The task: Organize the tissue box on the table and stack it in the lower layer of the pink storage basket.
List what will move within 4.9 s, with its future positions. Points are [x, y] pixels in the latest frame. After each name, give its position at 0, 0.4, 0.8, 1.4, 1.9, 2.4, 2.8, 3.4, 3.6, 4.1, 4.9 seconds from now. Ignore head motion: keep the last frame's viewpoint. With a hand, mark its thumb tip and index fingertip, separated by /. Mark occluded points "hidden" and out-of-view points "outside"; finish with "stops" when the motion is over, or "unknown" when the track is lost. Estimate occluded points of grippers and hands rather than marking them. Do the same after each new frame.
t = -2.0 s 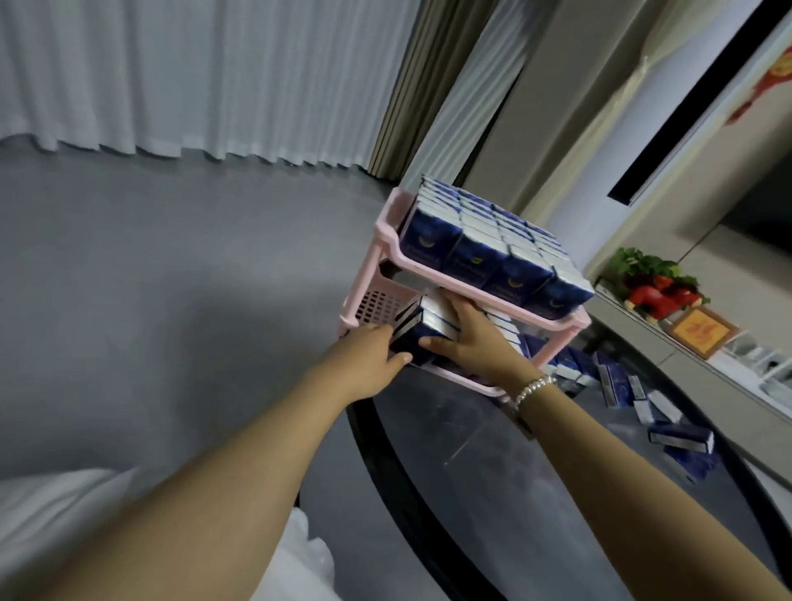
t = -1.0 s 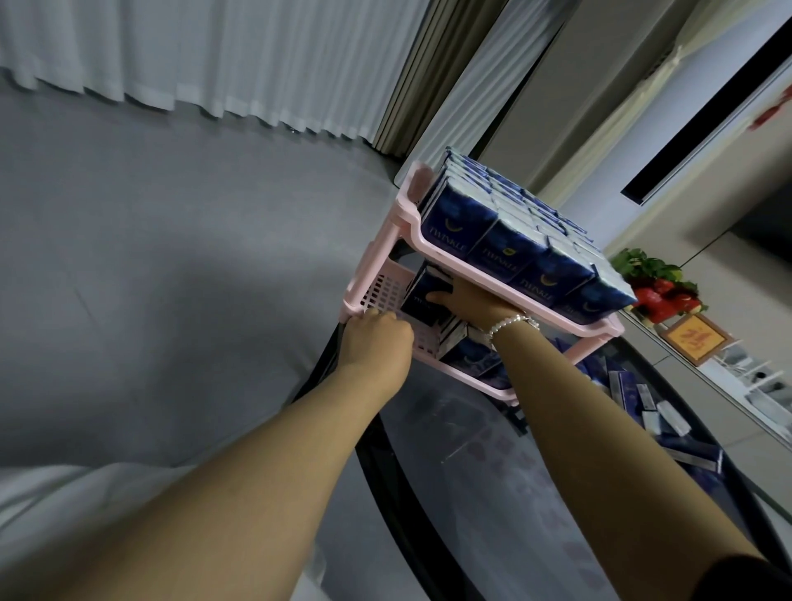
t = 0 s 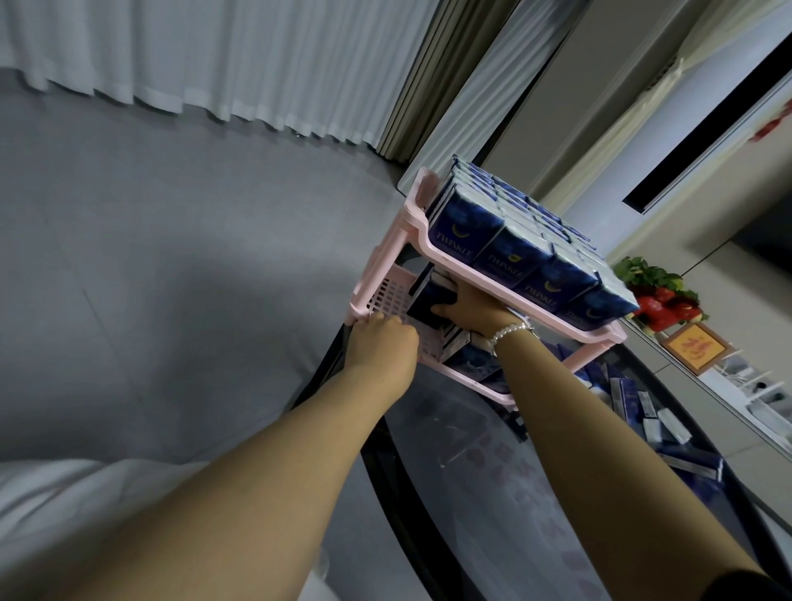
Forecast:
blue tissue pack: hidden hidden hidden [639, 406] [639, 406] [639, 406] [639, 406] [639, 406] [639, 406] [639, 406] [613, 440]
blue tissue pack: hidden hidden hidden [605, 381] [605, 381] [605, 381] [609, 378] [614, 422] [630, 455] [597, 509] [563, 524]
blue tissue pack: hidden hidden hidden [588, 372] [588, 372] [586, 367] [600, 367] [612, 406] [618, 424] [639, 492] [689, 497]
blue tissue pack: hidden hidden hidden hidden [572, 357] [522, 346] [528, 351] [548, 397] [558, 430] [531, 445] [556, 419]
left hand: [406, 345]/[400, 339] [415, 345]/[406, 335] [455, 354]/[444, 327] [578, 428]/[567, 404] [602, 403]/[594, 376] [600, 376]/[568, 344] [616, 375]/[570, 349] [637, 431]/[590, 401] [646, 459]/[605, 425] [615, 504]/[594, 452] [567, 532]/[587, 493]
right hand: [428, 308]/[435, 273] [428, 301]/[435, 277] [457, 307]/[457, 292] [629, 443]/[615, 423] [631, 448]/[626, 434] [632, 447]/[631, 433] [638, 449]/[637, 436] [676, 469]/[681, 455] [678, 470]/[671, 453] [636, 440]/[639, 421] [613, 451]/[620, 434]

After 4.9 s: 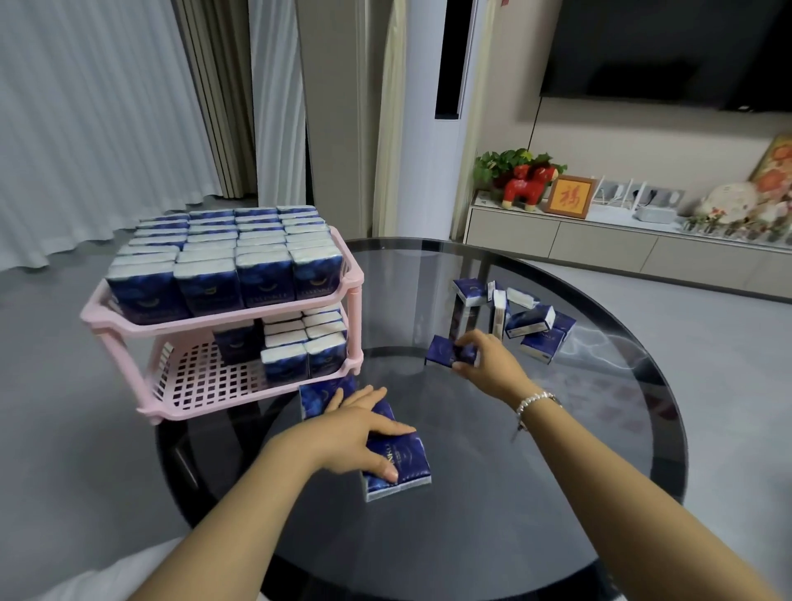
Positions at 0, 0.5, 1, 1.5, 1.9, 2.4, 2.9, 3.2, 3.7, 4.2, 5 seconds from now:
blue tissue pack: [450, 353] [449, 393] [428, 430] [423, 440] [433, 456] [431, 454] [446, 480] [432, 481] [412, 470] [401, 466] [399, 470]
blue tissue pack: [397, 466] [393, 476] [366, 428] [398, 413] [431, 423] [433, 415] [444, 432] [432, 431] [409, 425] [403, 422] [400, 421]
blue tissue pack: [375, 419] [341, 459] [269, 544] [269, 544] [269, 544] [318, 503] [339, 548] [323, 528] [338, 515] [315, 512] [279, 582]
blue tissue pack: [327, 397] [314, 413] [314, 413] [314, 413] [314, 413] [314, 413] [314, 413] [314, 413] [314, 413] [326, 407] [343, 411]
left hand: [400, 472]/[419, 422] [393, 480]/[418, 433] [368, 407]/[357, 389] [406, 417]/[395, 376] [423, 444]/[433, 397] [353, 430]/[359, 403] [390, 444]/[395, 414] [384, 412]/[385, 387] [403, 419]/[402, 387] [320, 394]/[310, 384] [346, 407]/[346, 374]
right hand: [453, 363]/[458, 343] [455, 403]/[459, 357] [440, 403]/[428, 377] [437, 415]/[435, 390] [438, 448]/[441, 393] [428, 444]/[426, 402] [445, 462]/[440, 423] [435, 465]/[426, 413] [411, 458]/[410, 381] [401, 458]/[396, 390] [401, 458]/[394, 395]

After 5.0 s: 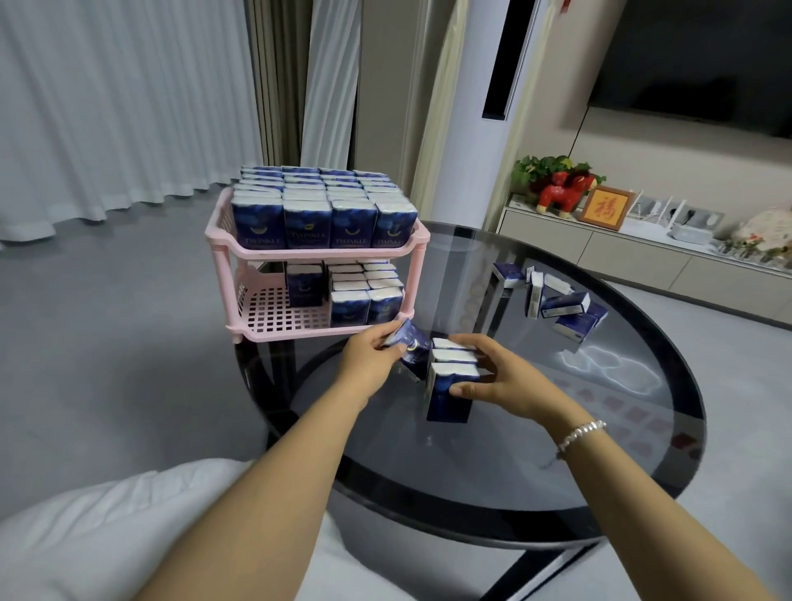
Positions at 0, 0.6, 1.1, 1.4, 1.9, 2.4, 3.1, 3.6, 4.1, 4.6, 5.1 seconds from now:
blue tissue pack: [452, 394] [411, 400] [410, 399] [372, 377] [303, 322] [310, 307] stops
blue tissue pack: [454, 357] [408, 363] [404, 363] [368, 340] [301, 290] [308, 279] [312, 285] hidden hidden hidden hidden
blue tissue pack: [453, 344] [402, 366] [396, 362] [350, 326] [262, 255] hidden hidden hidden hidden hidden hidden
blue tissue pack: [408, 340] [403, 341] [396, 341] [357, 317] [280, 258] hidden hidden hidden hidden hidden hidden
blue tissue pack: [564, 305] [564, 305] [564, 305] [564, 305] [564, 305] [564, 305] [564, 305] [564, 305] [564, 305] [558, 308] [549, 313]
blue tissue pack: hidden hidden hidden hidden hidden hidden hidden [559, 284] [559, 284] [559, 284] [541, 291]
blue tissue pack: [535, 294] [535, 294] [535, 294] [535, 294] [535, 294] [535, 294] [535, 294] [535, 294] [535, 294] [535, 294] [517, 305]
left hand: [402, 346]/[403, 320] [399, 332]/[406, 321] [396, 415]/[391, 324] [356, 383]/[343, 306] [295, 324]/[282, 263] [296, 305]/[291, 264] [313, 310]/[294, 255] [375, 303]/[386, 291] [501, 299]/[505, 292] [558, 263]/[547, 254] [556, 283]/[551, 281]
right hand: [451, 388]/[448, 337] [411, 396]/[415, 324] [414, 396]/[398, 335] [377, 373]/[366, 319] [289, 318]/[298, 259] [300, 301]/[309, 256] [299, 295]/[312, 261] [406, 311]/[401, 303] [548, 307]/[552, 299] [570, 285]/[585, 277] [563, 295]/[565, 286]

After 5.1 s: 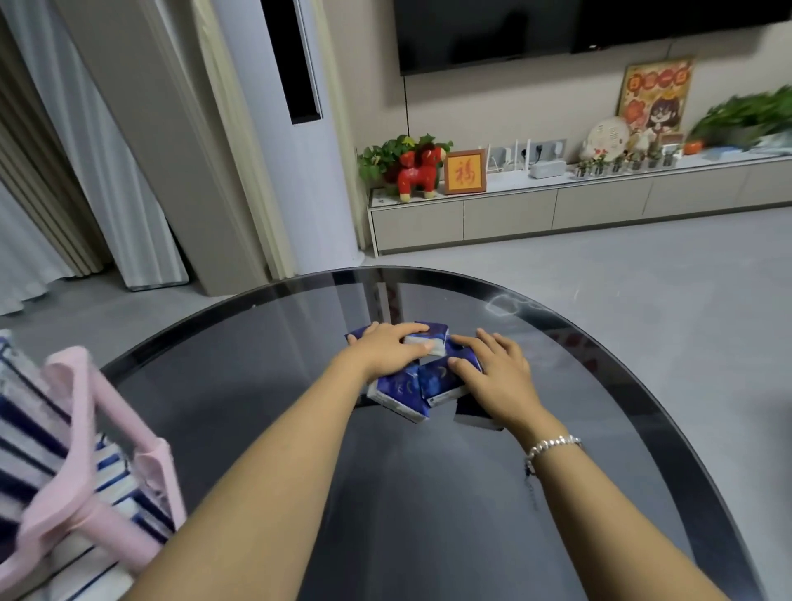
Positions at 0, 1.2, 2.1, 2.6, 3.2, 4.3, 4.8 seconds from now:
blue tissue pack: [361, 337] [328, 590] outside outside outside outside outside
blue tissue pack: [448, 377] [402, 593] outside outside outside outside outside
blue tissue pack: [427, 340] [349, 421] [349, 421] [349, 421] [354, 433] [239, 499] [240, 517]
blue tissue pack: [400, 392] outside stops
left hand: [436, 339]/[432, 327] [317, 572]/[320, 527] outside outside outside outside outside
right hand: [452, 354]/[451, 332] [389, 600]/[408, 576] outside [239, 595]/[259, 522] outside/[251, 536] outside outside

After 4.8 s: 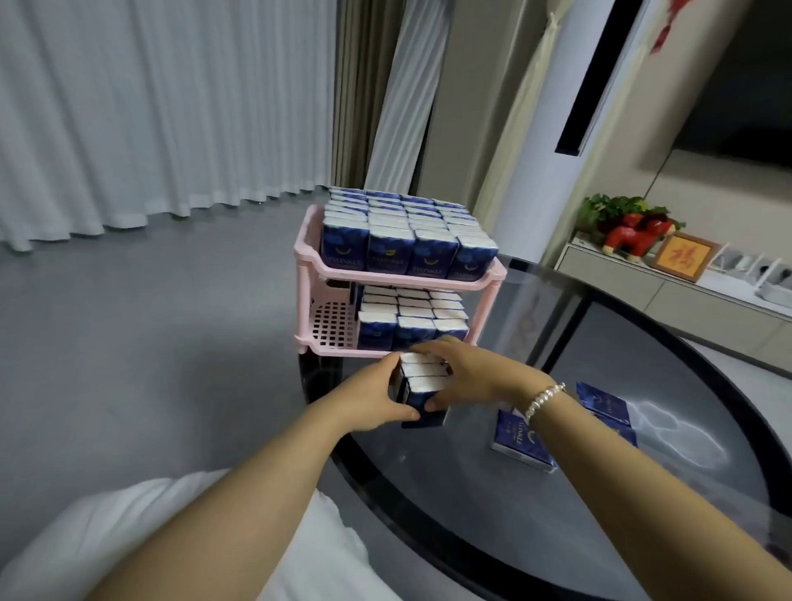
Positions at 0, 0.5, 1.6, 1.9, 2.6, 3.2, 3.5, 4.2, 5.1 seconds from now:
blue tissue pack: [422, 359] [332, 310] hidden hidden hidden hidden hidden hidden hidden
blue tissue pack: [426, 399] [343, 330] [335, 306] stops
blue tissue pack: [424, 371] [364, 315] hidden hidden hidden hidden hidden hidden hidden
blue tissue pack: [523, 441] [523, 441] [523, 441] [523, 441] [523, 441] [523, 441] [516, 436] [474, 381] [496, 397]
blue tissue pack: [544, 400] [544, 400] [544, 400] [544, 400] [544, 400] [544, 400] [544, 400] [531, 410] [521, 394]
left hand: [424, 412]/[416, 347] [339, 360]/[312, 321] [330, 325]/[309, 317] [331, 323]/[309, 316] [366, 345]/[347, 321] [506, 406]/[489, 396] [515, 428]/[505, 419] [489, 381]/[480, 370] [537, 398]/[512, 377]
right hand: [421, 403]/[408, 341] [337, 352]/[330, 294] [327, 315]/[334, 279] [327, 311]/[338, 284] [394, 333]/[393, 313] [536, 427]/[539, 401] [532, 442]/[543, 410] [520, 412]/[521, 373] [540, 387]/[534, 390]

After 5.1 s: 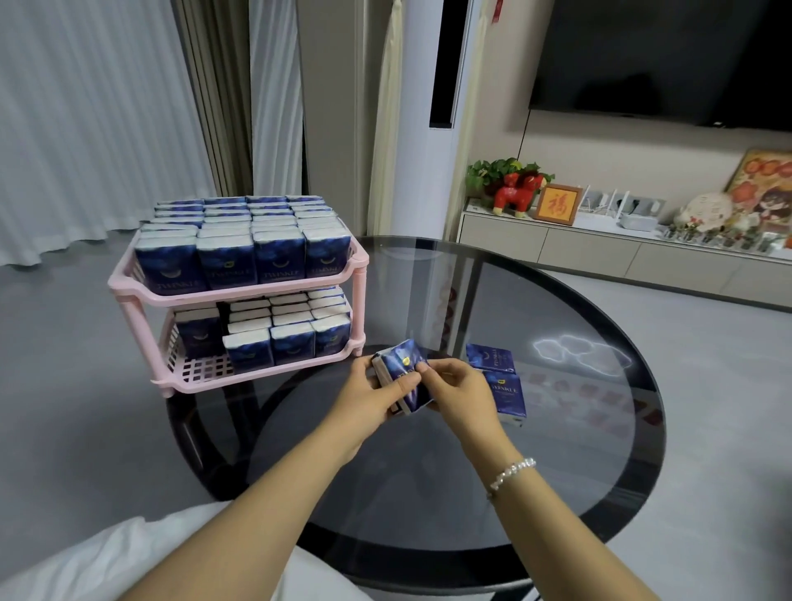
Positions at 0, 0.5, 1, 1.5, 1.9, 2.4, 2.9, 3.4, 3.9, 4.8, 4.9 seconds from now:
blue tissue pack: [386, 383] [379, 379] [370, 375] [370, 373] [368, 380] [359, 381] [324, 379] [322, 374] [305, 360] hidden hidden
blue tissue pack: [406, 374] [401, 368] [392, 366] [384, 370] [382, 379] [372, 380] [336, 383] [320, 391] [301, 374] hidden hidden
blue tissue pack: [490, 359] [477, 359] [436, 336] [405, 359] [407, 371] [395, 375] [350, 385] [326, 408] [305, 391] [190, 331] [192, 326]
blue tissue pack: [505, 395] [505, 395] [505, 395] [505, 395] [495, 402] [451, 384] [371, 390] [332, 440] [303, 428] [175, 362] [177, 356]
left hand: [417, 375]/[395, 359] [404, 364]/[380, 351] [396, 361]/[372, 350] [409, 359]/[401, 347] [409, 374]/[398, 358] [407, 371]/[383, 364] [373, 398]/[361, 354] [351, 471]/[274, 354] [330, 447]/[290, 369] [195, 381]/[167, 355] [189, 373]/[162, 359]
right hand: [418, 363]/[415, 367] [462, 360]/[490, 367] [440, 328]/[437, 334] [410, 349]/[395, 350] [480, 391]/[498, 370] [442, 368]/[437, 358] [373, 362]/[367, 324] [350, 445]/[316, 357] [311, 444]/[283, 353] [193, 367]/[179, 309] [190, 363]/[180, 307]

